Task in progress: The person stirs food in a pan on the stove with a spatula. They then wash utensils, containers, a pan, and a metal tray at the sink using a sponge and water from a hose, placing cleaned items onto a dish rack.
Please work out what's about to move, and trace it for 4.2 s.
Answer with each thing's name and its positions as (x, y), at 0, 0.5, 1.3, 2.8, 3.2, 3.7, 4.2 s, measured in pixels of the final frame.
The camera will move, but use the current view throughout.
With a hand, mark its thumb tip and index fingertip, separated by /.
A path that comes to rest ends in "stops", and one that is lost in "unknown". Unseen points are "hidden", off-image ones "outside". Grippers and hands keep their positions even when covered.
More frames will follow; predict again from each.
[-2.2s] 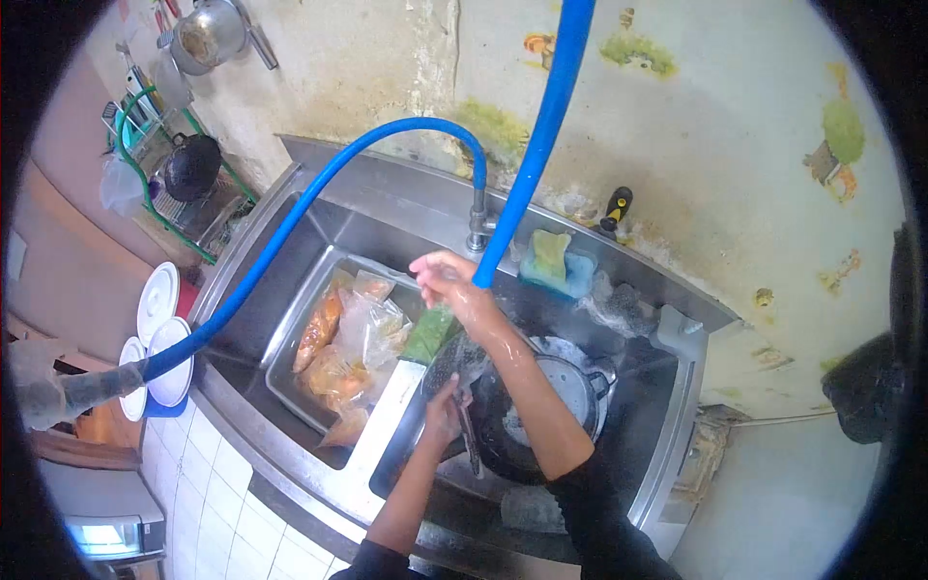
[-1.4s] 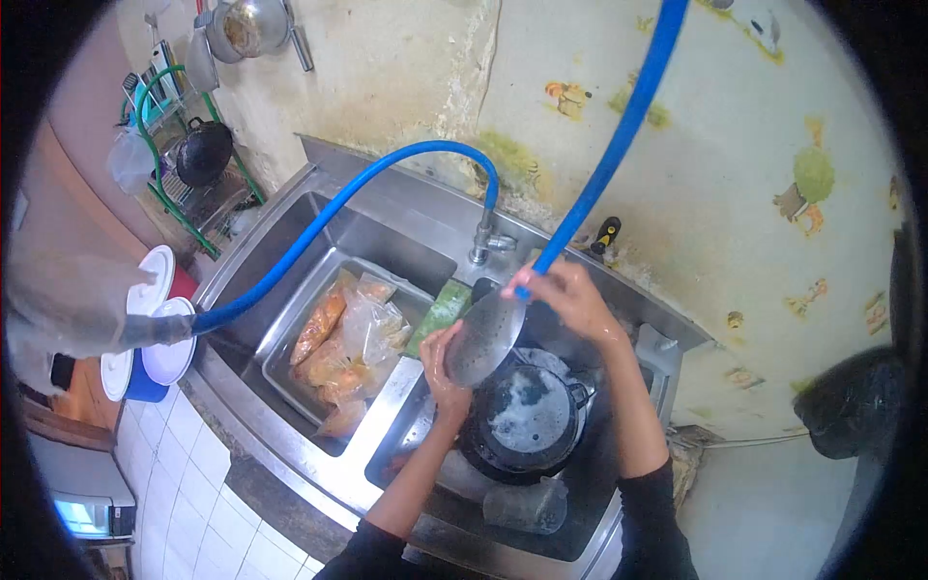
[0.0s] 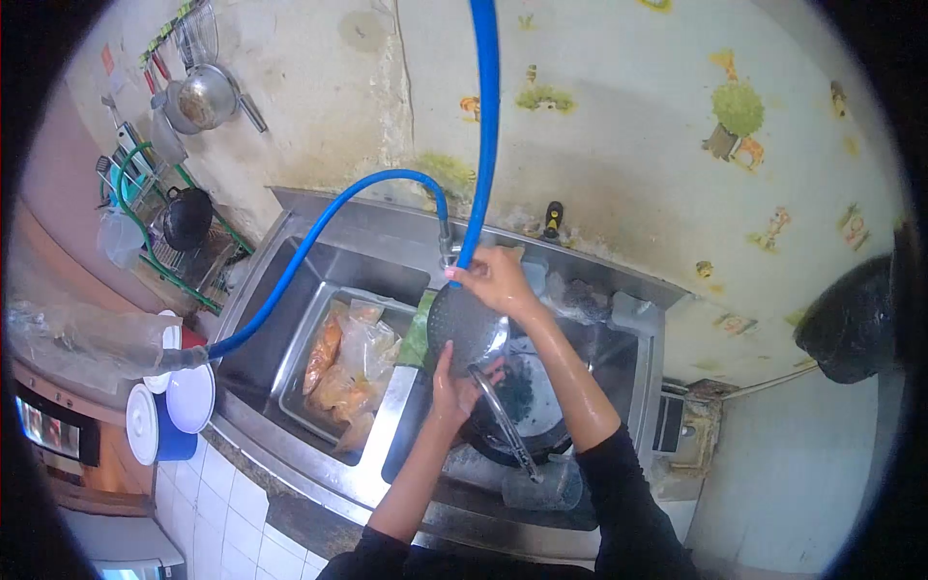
perforated metal skimmer: (467, 328) (437, 329) (502, 273) (487, 336) (470, 312) (470, 348) (452, 316)
blue water hose: (487, 138) (493, 155) (499, 176) (521, 178) (531, 160) (552, 114) (531, 126)
left hand: (450, 345)/(480, 343) (444, 341)/(458, 336) (466, 300)/(479, 305) (524, 361)/(537, 373) (504, 338)/(503, 355) (491, 364)/(490, 359) (477, 349)/(477, 339)
right hand: (456, 273)/(467, 269) (468, 295)/(468, 305) (460, 307)/(471, 325) (510, 303)/(503, 308) (506, 326)/(507, 335) (513, 326)/(505, 328) (454, 344)/(464, 345)

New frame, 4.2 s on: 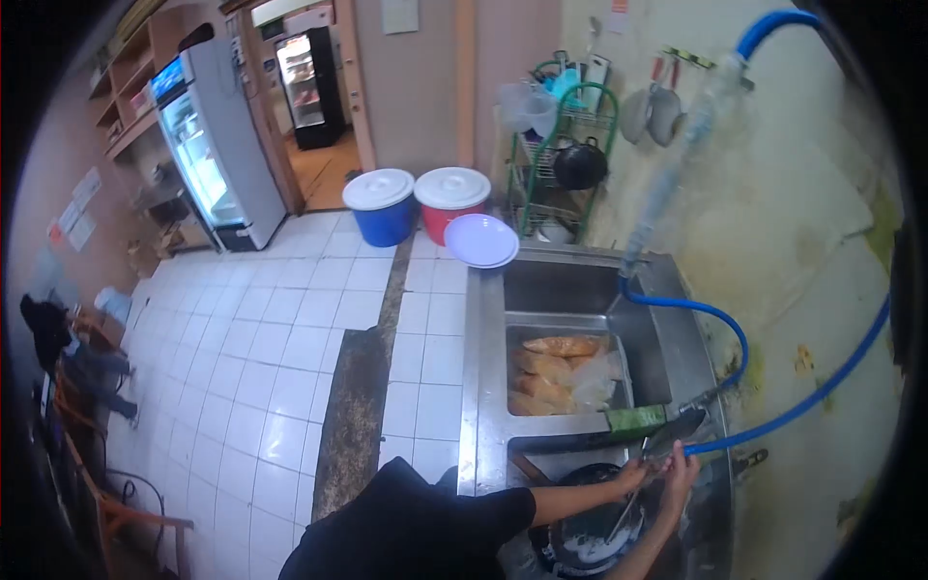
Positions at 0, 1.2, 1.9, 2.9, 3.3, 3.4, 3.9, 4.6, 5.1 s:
perforated metal skimmer: (673, 432) (571, 234) (484, 117) (528, 21) (578, 44) (578, 47) (560, 40) hidden hidden
lavender plastic plate: (481, 241) (481, 241) (559, 266) (541, 56) (550, 60) (549, 58) (525, 49) hidden hidden
left hand: (655, 463)/(660, 459) (558, 221)/(566, 205) (481, 129)/(483, 117) (529, 28)/(530, 27) (570, 49)/(570, 50) (569, 52)/(571, 55) (542, 49)/(545, 50) (409, 254)/(413, 254) (297, 363)/(304, 362)
right hand: (679, 442)/(679, 449) (504, 272)/(510, 278) (582, 296)/(597, 303) (564, 58)/(565, 56) (567, 64)/(569, 61) (566, 62)/(568, 61) (520, 47)/(528, 50) (315, 256)/(316, 258) (227, 336)/(235, 345)

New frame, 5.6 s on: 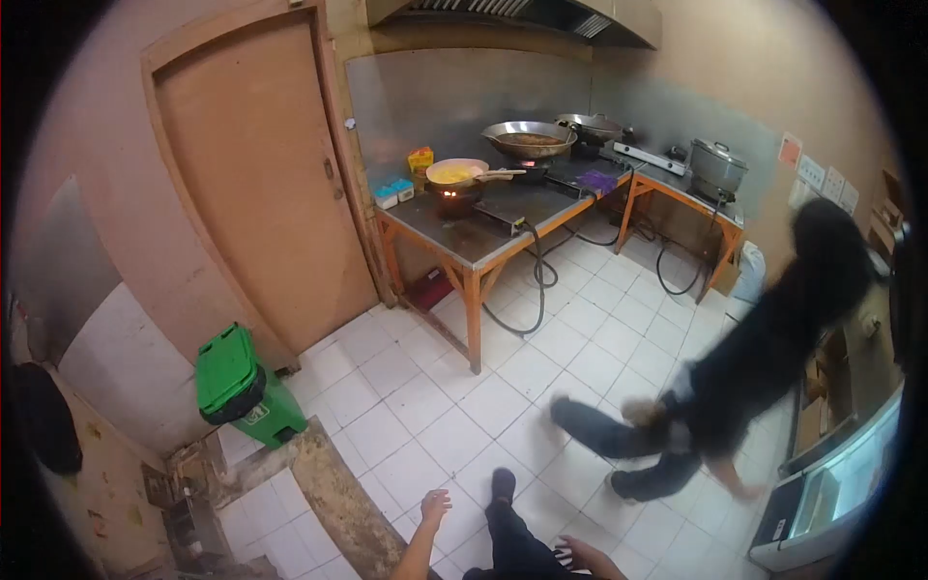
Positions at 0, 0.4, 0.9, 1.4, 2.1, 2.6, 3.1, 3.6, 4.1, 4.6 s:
pink spatula with pale handle: (500, 173) (500, 173) (490, 174) (488, 142) (468, 159) (458, 145) (475, 159) (449, 167) (458, 141) (465, 160)
left hand: (442, 493)/(446, 491) (454, 384)/(457, 381) (459, 342)/(460, 344) (444, 319)/(444, 325) (511, 329)/(512, 336) (509, 346)/(507, 352) (488, 341)/(488, 346) (482, 339)/(483, 344) (487, 348)/(489, 352) (485, 340)/(485, 344)
right hand: (558, 539)/(554, 549) (542, 250)/(537, 255) (502, 175)/(509, 172) (500, 135)/(496, 137) (472, 156)/(473, 157) (464, 138)/(463, 138) (481, 150)/(486, 151) (451, 161)/(451, 162) (469, 135)/(472, 132) (477, 153)/(478, 156)

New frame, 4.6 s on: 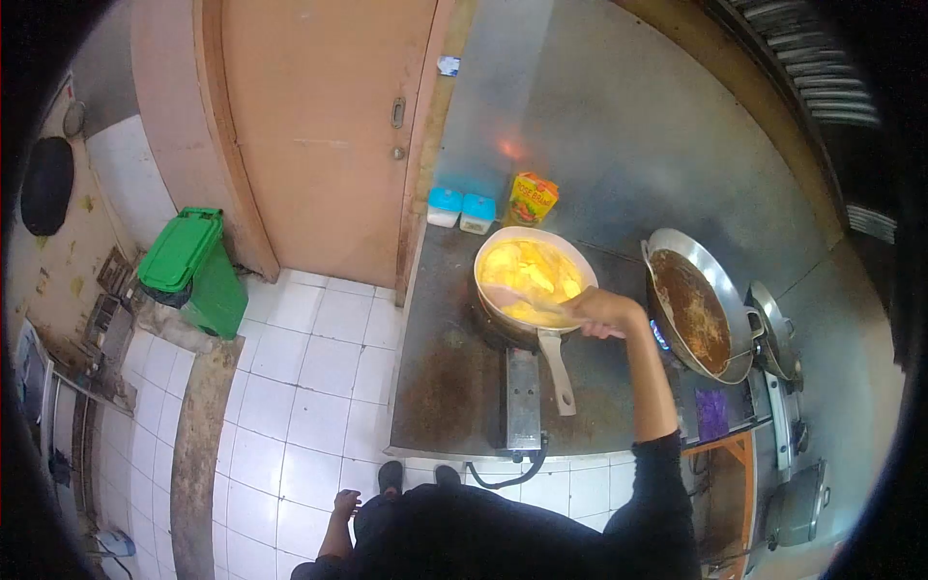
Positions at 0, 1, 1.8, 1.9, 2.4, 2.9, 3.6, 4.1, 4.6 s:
pink spatula with pale handle: (539, 306) (578, 254) (562, 285) (561, 276) (587, 276) (586, 301) (574, 245) (570, 303) (591, 290)
left hand: (358, 494)/(359, 493) (358, 493)/(361, 492) (365, 493)/(366, 493) (364, 496)/(368, 495) (366, 511)/(364, 510) (364, 498)/(365, 499) (366, 522)/(366, 520) (372, 506)/(373, 504) (367, 504)/(367, 505)
right hand: (574, 313)/(570, 319) (598, 266)/(610, 277) (579, 280)/(588, 284) (575, 272)/(587, 277) (622, 270)/(629, 278) (613, 292)/(618, 295) (593, 244)/(605, 242) (592, 313)/(591, 306) (600, 298)/(600, 287)

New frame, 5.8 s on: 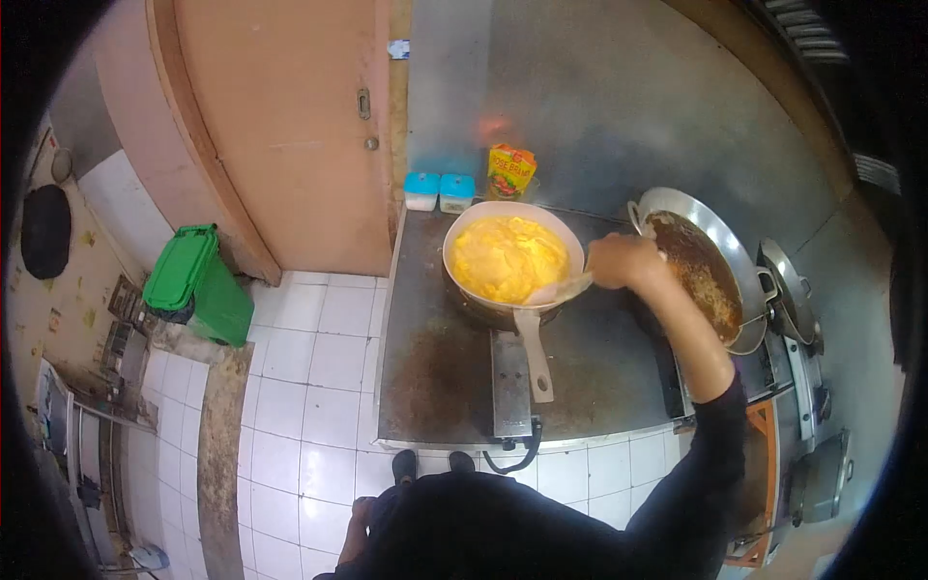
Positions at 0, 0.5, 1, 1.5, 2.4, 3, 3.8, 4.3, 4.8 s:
pink spatula with pale handle: (571, 286) (519, 273) (516, 229) (542, 279) (516, 225) (547, 280) (536, 236) (558, 279) (525, 262)
left hand: (378, 504)/(375, 502) (369, 496)/(370, 491) (364, 501)/(367, 497) (342, 488)/(349, 486) (359, 493)/(361, 491) (362, 464)/(366, 462) (381, 477)/(383, 475) (373, 491)/(374, 481) (367, 489)/(369, 486)
right hand: (602, 267)/(603, 263) (528, 272)/(534, 269) (524, 220)/(534, 216) (576, 260)/(584, 266) (518, 208)/(521, 206) (564, 288)/(568, 281) (547, 233)/(555, 232) (576, 258)/(577, 256) (525, 257)/(531, 256)

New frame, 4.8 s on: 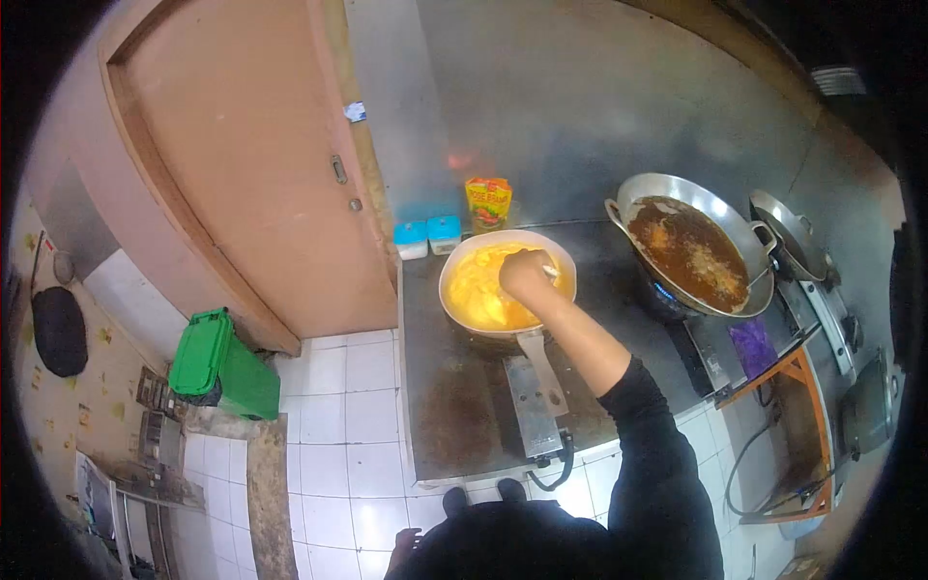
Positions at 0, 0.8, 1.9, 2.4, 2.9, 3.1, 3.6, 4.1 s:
pink spatula with pale handle: (516, 287) (554, 261) (529, 350) (491, 386) hidden hidden hidden hidden
left hand: (419, 531)/(420, 528) (400, 530)/(405, 527) (393, 550)/(395, 551) outside outside outside outside (107, 545)/(105, 540)
right hand: (512, 284)/(519, 280) (581, 269)/(579, 278) (550, 403)/(564, 375) (516, 423)/(565, 390) (189, 478)/(187, 472) (159, 474)/(159, 467) (94, 499)/(94, 500) (126, 503)/(127, 501)

